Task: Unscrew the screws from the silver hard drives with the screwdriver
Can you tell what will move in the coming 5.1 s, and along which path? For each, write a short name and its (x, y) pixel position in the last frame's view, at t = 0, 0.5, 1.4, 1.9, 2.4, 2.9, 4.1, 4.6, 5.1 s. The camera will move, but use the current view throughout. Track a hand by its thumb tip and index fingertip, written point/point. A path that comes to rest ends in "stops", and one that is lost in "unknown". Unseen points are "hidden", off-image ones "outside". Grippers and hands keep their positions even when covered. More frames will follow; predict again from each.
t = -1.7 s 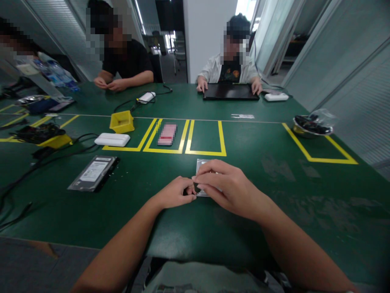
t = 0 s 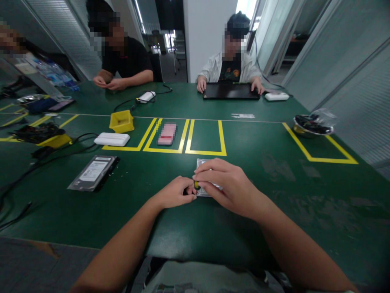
black and yellow screwdriver: (197, 186) (198, 184) (198, 181) (198, 180) (199, 179) (206, 177) (256, 171) (250, 170) (247, 170)
left hand: (194, 197)/(192, 195) (194, 197)/(192, 196) (194, 197)/(194, 197) (195, 197)/(196, 195) (195, 196)/(191, 196) (194, 197)/(195, 195) (194, 196)/(192, 195) (193, 189)/(189, 190) (191, 181)/(187, 184)
right hand: (204, 184)/(195, 184) (202, 183)/(197, 183) (199, 183)/(196, 179) (199, 182)/(196, 178) (199, 186)/(194, 177) (207, 184)/(200, 174) (253, 171)/(257, 172) (247, 172)/(252, 172) (249, 176)/(250, 170)

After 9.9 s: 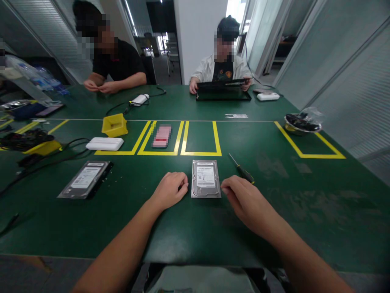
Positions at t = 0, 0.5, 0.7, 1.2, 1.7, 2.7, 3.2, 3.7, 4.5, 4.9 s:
left hand: (186, 185)/(185, 186) (198, 193)/(195, 192) (206, 200)/(208, 194) (208, 199)/(213, 197) (207, 196)/(212, 194) (194, 175)/(193, 175) (192, 172)/(191, 173) stops
right hand: (226, 189)/(223, 192) (215, 192)/(215, 196) (213, 195)/(213, 199) (212, 194)/(212, 199) (216, 195)/(211, 194) (218, 201)/(217, 175) (216, 201)/(216, 176) stops

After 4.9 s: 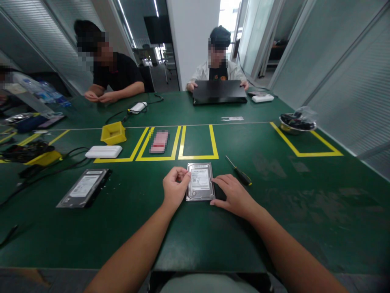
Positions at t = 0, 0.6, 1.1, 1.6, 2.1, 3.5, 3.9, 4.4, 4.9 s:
left hand: (189, 174)/(187, 174) (190, 173)/(189, 172) (193, 178)/(195, 177) (206, 197)/(214, 194) (214, 200)/(217, 201) stops
right hand: (211, 202)/(211, 181) (212, 202)/(212, 178) (212, 203)/(212, 178) (213, 203)/(220, 192) (214, 204)/(220, 194) stops

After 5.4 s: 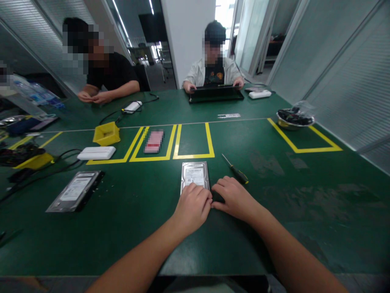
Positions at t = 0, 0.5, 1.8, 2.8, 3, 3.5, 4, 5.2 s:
black and yellow screwdriver: (237, 171) (237, 171) (241, 165) (227, 178) (227, 178) (226, 179) (221, 183) (206, 186)
left hand: (209, 200)/(209, 201) (210, 200)/(208, 201) (211, 203)/(209, 204) (220, 224)/(212, 225) stops
right hand: (211, 204)/(215, 195) (223, 187)/(223, 185) (247, 161)/(248, 156) (233, 173)/(230, 166) (232, 174)/(230, 167) (232, 175)/(229, 167) (227, 182)/(219, 169) (216, 187)/(205, 184)

